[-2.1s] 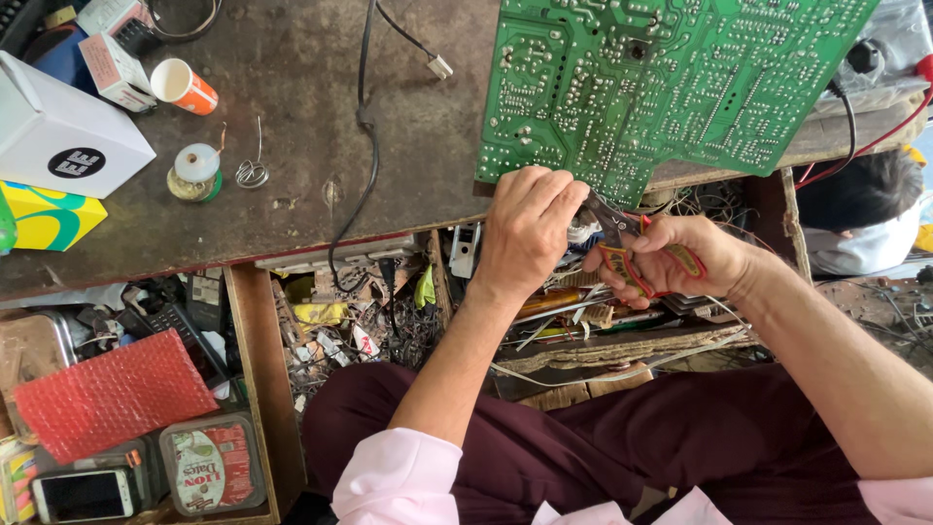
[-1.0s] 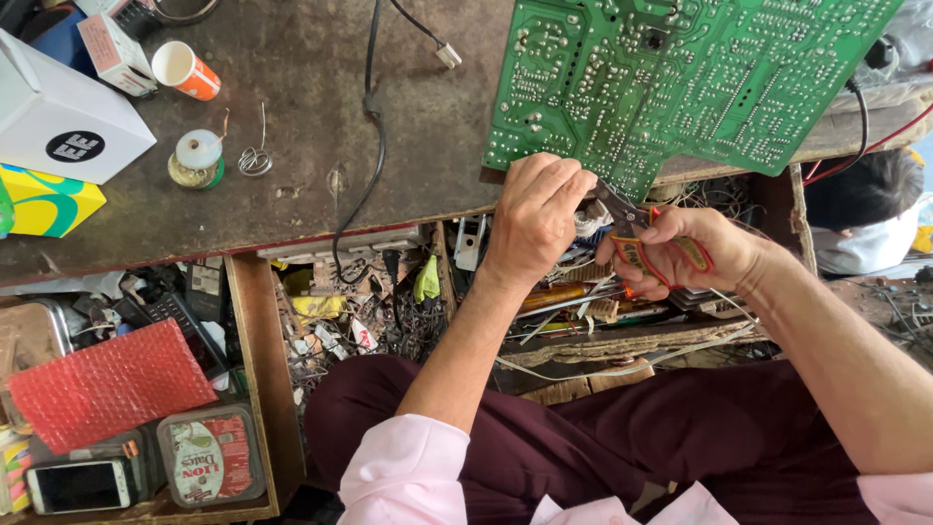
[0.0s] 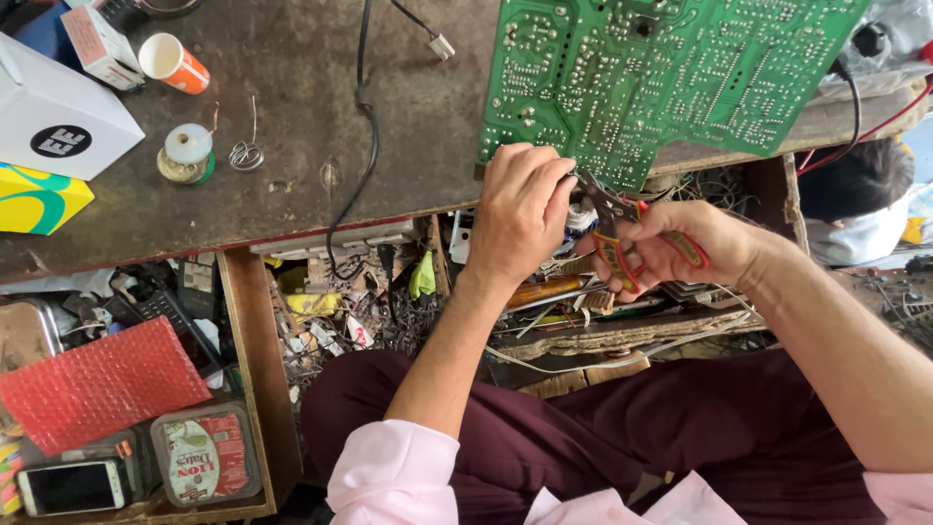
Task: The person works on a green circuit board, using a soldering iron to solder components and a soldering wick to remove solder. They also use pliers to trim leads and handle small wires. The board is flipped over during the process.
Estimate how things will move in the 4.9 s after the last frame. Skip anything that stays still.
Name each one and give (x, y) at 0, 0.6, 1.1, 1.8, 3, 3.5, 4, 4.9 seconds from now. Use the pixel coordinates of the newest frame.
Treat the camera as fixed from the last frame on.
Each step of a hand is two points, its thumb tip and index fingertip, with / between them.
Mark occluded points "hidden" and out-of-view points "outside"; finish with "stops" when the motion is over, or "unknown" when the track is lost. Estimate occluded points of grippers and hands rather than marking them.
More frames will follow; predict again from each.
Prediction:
red and yellow pliers: (627, 227) (629, 227) (624, 228) (618, 226) (641, 192) stops
flat white cable: (583, 367) (583, 367) (583, 367) (583, 367) (622, 399) (621, 398) (619, 288) (707, 192)
worn wooden tool drawer: (620, 299) (620, 299) (620, 299) (620, 299) (620, 299) (620, 299) (620, 299) (590, 244)
left hand: (573, 179)/(569, 160) (572, 178)/(569, 161) (572, 175)/(571, 163) (568, 173)/(567, 163) (549, 349)/(545, 331) (512, 370)/(509, 358) (515, 315)/(515, 314) (465, 274)/(472, 260)
right hand: (634, 226)/(587, 248) (632, 220)/(589, 249) (630, 221)/(586, 246) (623, 221)/(587, 243) (745, 333)/(748, 270) (736, 336)/(728, 306) (734, 327)/(736, 314) (679, 261)/(704, 224)

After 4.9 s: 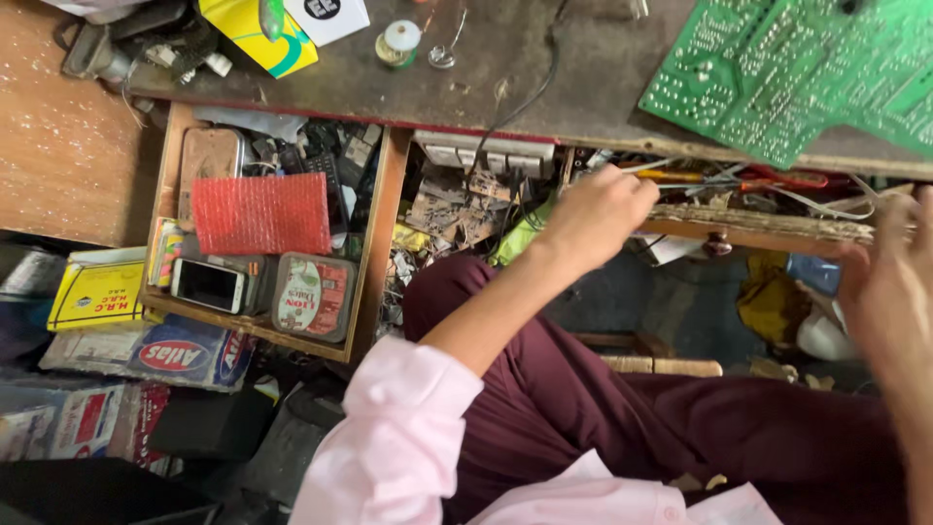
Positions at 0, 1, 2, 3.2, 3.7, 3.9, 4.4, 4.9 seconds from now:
worn wooden tool drawer: (751, 207) (806, 198) stops
coil of solder wire: (443, 54) (443, 59) (637, 106) (763, 226) (719, 145) stops
yellow soldering iron: hidden hidden (745, 266) outside (901, 257) (875, 257) (845, 250) (840, 251)
left hand: (619, 196)/(630, 185) (459, 60)/(448, 62) (676, 93)/(680, 87) (783, 214)/(778, 208) (749, 132)/(737, 126) stops
right hand: (844, 247)/(893, 212) (722, 202)/(713, 188) (735, 275)/(721, 286) (855, 254)/(891, 261) (896, 294)/outside (875, 295)/(912, 276) (850, 283)/(881, 259) (847, 284)/(875, 259)

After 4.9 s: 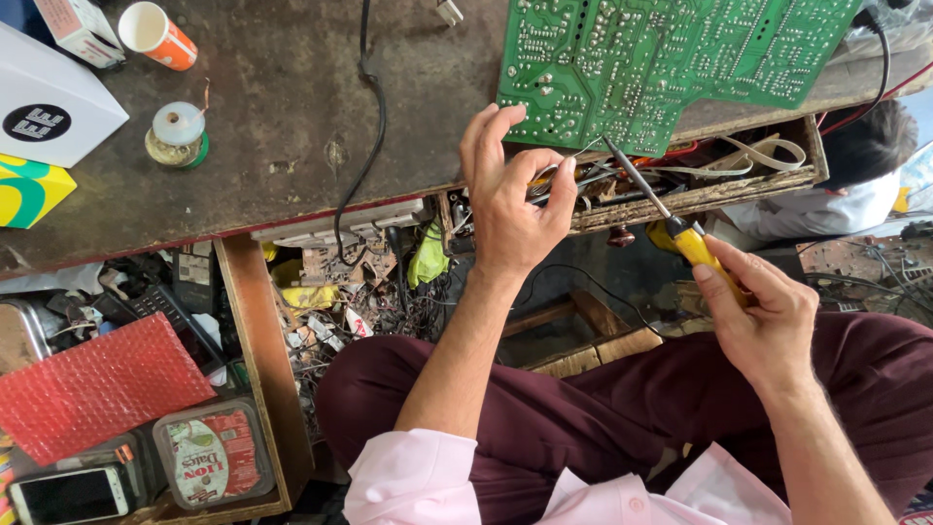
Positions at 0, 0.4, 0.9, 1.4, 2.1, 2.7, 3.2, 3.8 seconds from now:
yellow soldering iron: (685, 238) (685, 237) (692, 233) (689, 238) (665, 246) stops
right hand: (701, 268)/(714, 238) (702, 267)/(714, 237) (712, 265)/(725, 239) (708, 267)/(722, 240) (675, 274)/(692, 246) (671, 273)/(686, 246) stops

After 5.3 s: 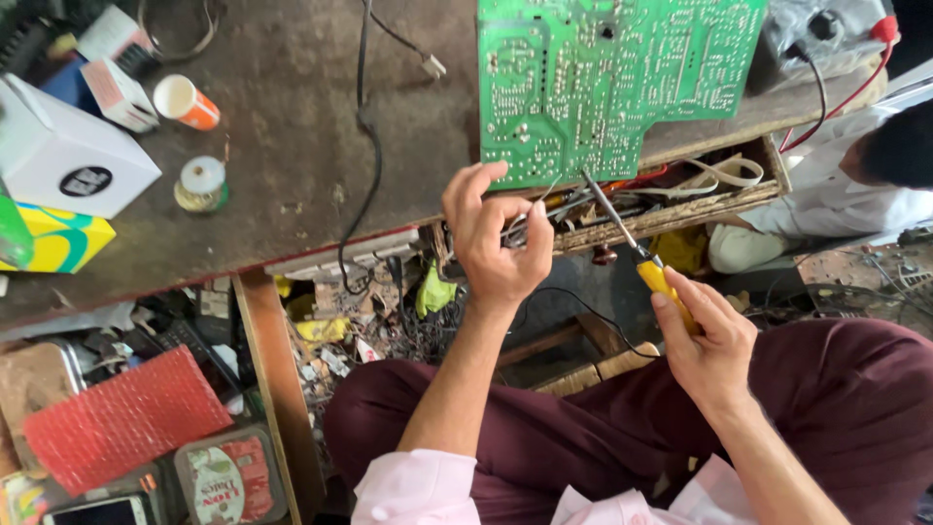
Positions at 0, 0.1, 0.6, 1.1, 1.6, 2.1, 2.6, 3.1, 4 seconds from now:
green circuit board: (609, 70) (609, 70) (609, 70) (609, 70) (660, 19) (660, 20) (676, 67) (678, 59) (692, 23)
coil of solder wire: (522, 220) (522, 218) (516, 210) (426, 129) (493, 129) (498, 142) (500, 197) (484, 177) (503, 197)
yellow soldering iron: (649, 267) (649, 265) (682, 283) (723, 279) (612, 273) (611, 273) (612, 270) (610, 270) hidden
left hand: (536, 204)/(524, 207) (537, 206)/(525, 207) (525, 200)/(515, 202) (449, 122)/(438, 117) (519, 120)/(509, 119) (525, 130)/(515, 126) (524, 182)/(515, 178) (512, 162)/(502, 160) (533, 185)/(522, 181)
right hand: (659, 294)/(670, 269) (660, 294)/(672, 267) (690, 306)/(713, 284) (702, 289)/(711, 284) (605, 286)/(616, 268) (604, 286)/(616, 267) (603, 286)/(616, 265) (601, 288)/(616, 266) (549, 238)/(544, 215)

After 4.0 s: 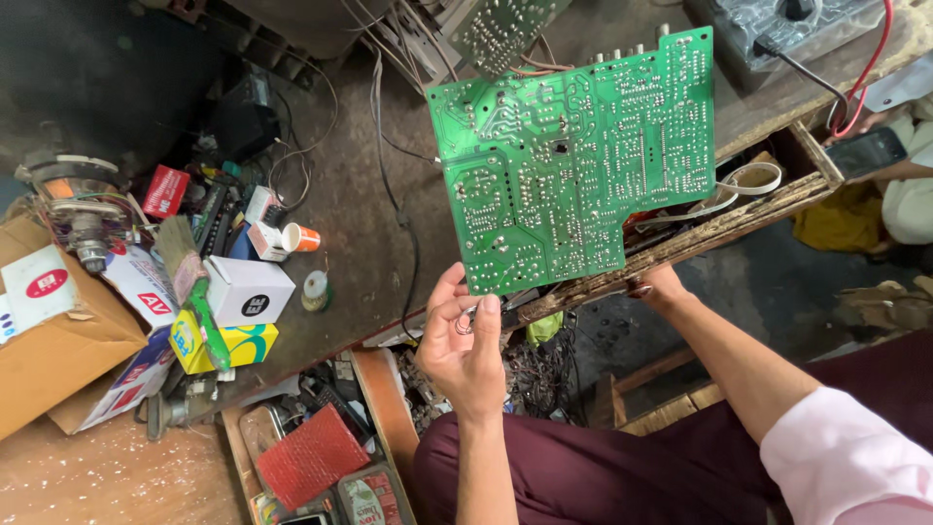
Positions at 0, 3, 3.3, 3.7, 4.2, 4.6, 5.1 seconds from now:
green circuit board: (574, 160) (567, 214) (571, 206) (560, 203) (557, 205) (562, 201) (553, 187)
coil of solder wire: (466, 319) (478, 345) (497, 354) (506, 349) (505, 343) (488, 332) (483, 296)
left hand: (492, 304)/(485, 300) (509, 335)/(504, 330) (527, 348)/(517, 339) (531, 354)/(520, 344) (530, 350)/(517, 343) (512, 324)/(499, 321) (504, 278)/(492, 285)

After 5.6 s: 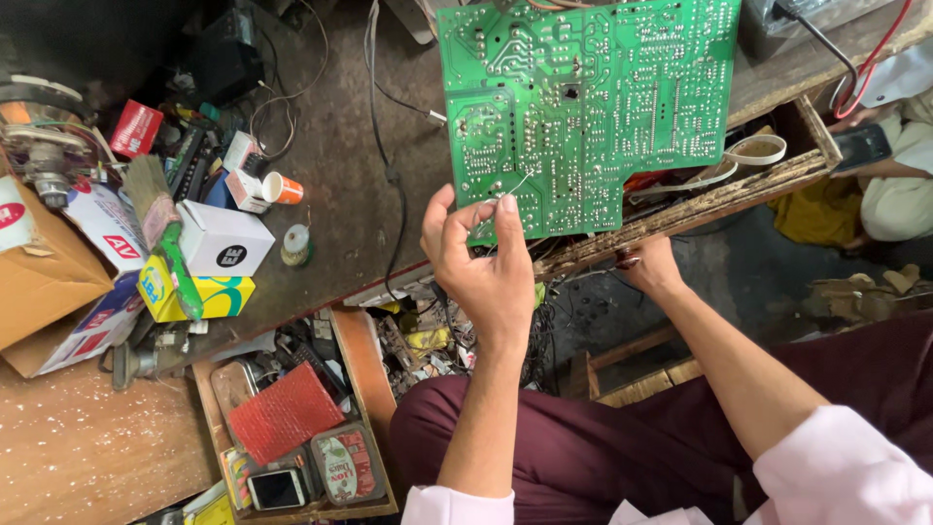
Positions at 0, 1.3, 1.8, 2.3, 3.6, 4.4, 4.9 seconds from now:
coil of solder wire: (493, 213) (535, 211) (536, 210) (531, 221) (529, 220) (533, 218) (521, 222)
yellow soldering iron: hidden (747, 182) (729, 185) (722, 188) (717, 191) (711, 196) (726, 187)
left hand: (508, 202)/(494, 215) (553, 210)/(534, 213) (553, 209)/(539, 212) (554, 209)/(540, 215) (548, 211)/(532, 212) (554, 211)/(542, 216) (541, 212)/(526, 214)
right hand: (618, 244)/(619, 238) (790, 205)/(809, 181) (761, 203)/(778, 178) (754, 209)/(767, 179) (745, 211)/(757, 184) (737, 216)/(750, 191) (752, 211)/(767, 187)

